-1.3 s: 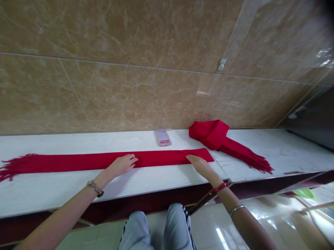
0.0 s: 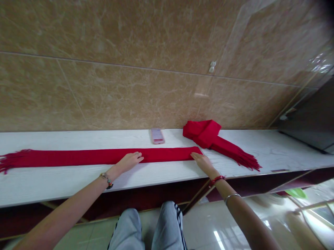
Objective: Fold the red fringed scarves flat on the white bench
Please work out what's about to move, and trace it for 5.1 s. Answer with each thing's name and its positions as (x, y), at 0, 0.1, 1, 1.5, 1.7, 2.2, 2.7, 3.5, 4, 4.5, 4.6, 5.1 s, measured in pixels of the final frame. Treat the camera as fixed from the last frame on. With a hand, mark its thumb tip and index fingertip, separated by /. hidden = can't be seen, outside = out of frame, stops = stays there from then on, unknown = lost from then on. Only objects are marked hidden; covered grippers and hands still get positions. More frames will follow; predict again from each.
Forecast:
red fringed scarf: (104, 156) (105, 156) (111, 155) (110, 156) (110, 156) (107, 155) (108, 156) (106, 156) (122, 157) (119, 157) (111, 156) (116, 153)
left hand: (137, 159)/(143, 159) (138, 158)/(142, 158) (152, 156)/(155, 157) (143, 158)/(150, 159) (138, 159)/(148, 158) (155, 155)/(159, 150) (156, 161)/(161, 154) (144, 166)/(146, 159) (115, 162)/(114, 153) (108, 156)/(102, 150) (137, 158)/(139, 150) (160, 158)/(163, 151)
right hand: (196, 159)/(190, 155) (198, 157)/(193, 154) (186, 155)/(185, 156) (200, 158)/(198, 159) (202, 159)/(199, 160) (167, 153)/(167, 145) (190, 153)/(189, 146) (191, 160)/(195, 153) (153, 164)/(149, 156) (189, 150)/(187, 146) (190, 151)/(187, 148) (200, 134)/(199, 132)

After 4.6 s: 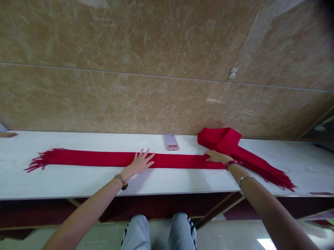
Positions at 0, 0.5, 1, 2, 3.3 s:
red fringed scarf: (128, 159) (133, 156) (123, 157) (130, 158) (154, 170)
left hand: (153, 163)/(154, 155) (175, 165)/(178, 158) (144, 160)/(147, 154) (79, 152)/(77, 150) (158, 157)/(158, 162)
right hand: (207, 160)/(202, 156) (219, 142)/(218, 140) (162, 154)/(163, 152) (168, 161)/(166, 154) (164, 151)/(160, 150)

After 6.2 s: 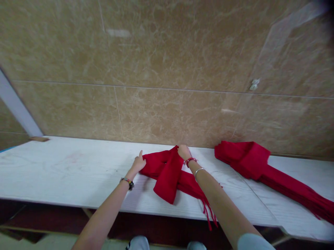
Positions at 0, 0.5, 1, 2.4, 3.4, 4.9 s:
left hand: (147, 158)/(143, 150) (161, 183)/(162, 174) (161, 187)/(159, 178) (157, 171)/(157, 163) (144, 160)/(145, 153) (156, 193)/(165, 170)
right hand: (177, 149)/(178, 149) (174, 153)/(168, 151) unknown

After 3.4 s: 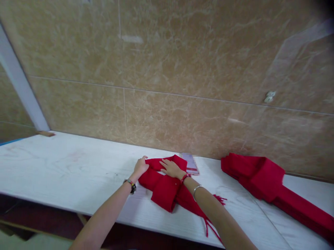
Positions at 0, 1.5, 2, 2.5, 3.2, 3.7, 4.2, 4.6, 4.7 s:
red fringed scarf: (168, 183) (169, 184) (171, 189) (170, 188) (170, 188) (169, 190) (174, 188) (174, 185) (172, 187)
left hand: (146, 165)/(148, 157) (156, 204)/(168, 179) (159, 209)/(166, 179) (154, 200)/(159, 180) (155, 184)/(150, 167) (153, 188)/(150, 171) (163, 207)/(171, 196) (159, 198)/(166, 199) (155, 205)/(164, 204)
right hand: (163, 168)/(161, 160) (191, 203)/(180, 196) (192, 224)/(179, 212) (175, 211)/(171, 212) (185, 224)/(174, 218) (181, 211)/(179, 189) (197, 210)/(187, 196) (203, 207)/(191, 196) (202, 210)/(193, 197)

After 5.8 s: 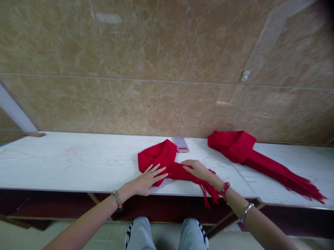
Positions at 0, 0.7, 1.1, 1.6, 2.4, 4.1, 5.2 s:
left hand: (155, 186)/(168, 175) (163, 185)/(174, 179) (166, 182)/(168, 171) (149, 159)/(149, 153) (143, 156)/(143, 152) (152, 155)/(153, 157) (143, 157)/(136, 147)
right hand: (184, 167)/(179, 165) (175, 157)/(173, 153) (165, 154)/(166, 146) (165, 147)/(165, 141) (161, 143)/(161, 139) (157, 150)/(153, 151) (164, 143)/(165, 138)

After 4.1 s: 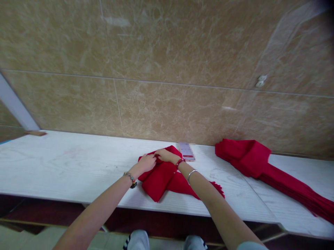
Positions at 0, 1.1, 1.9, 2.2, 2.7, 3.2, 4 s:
red fringed scarf: (164, 174) (164, 175) (165, 176) (165, 177) (168, 177) (170, 175) (173, 172)
left hand: (155, 162)/(156, 164) (146, 163)/(139, 152) (151, 171)/(154, 160) (148, 172)/(157, 167) (153, 172)/(157, 170) (154, 172)/(154, 160) (162, 186)/(167, 182)
right hand: (161, 156)/(156, 157) (168, 148)/(170, 144) (167, 169)/(164, 158) (168, 174)/(165, 161) (177, 199)/(172, 183) (178, 189)/(174, 176) (192, 163)/(188, 163)

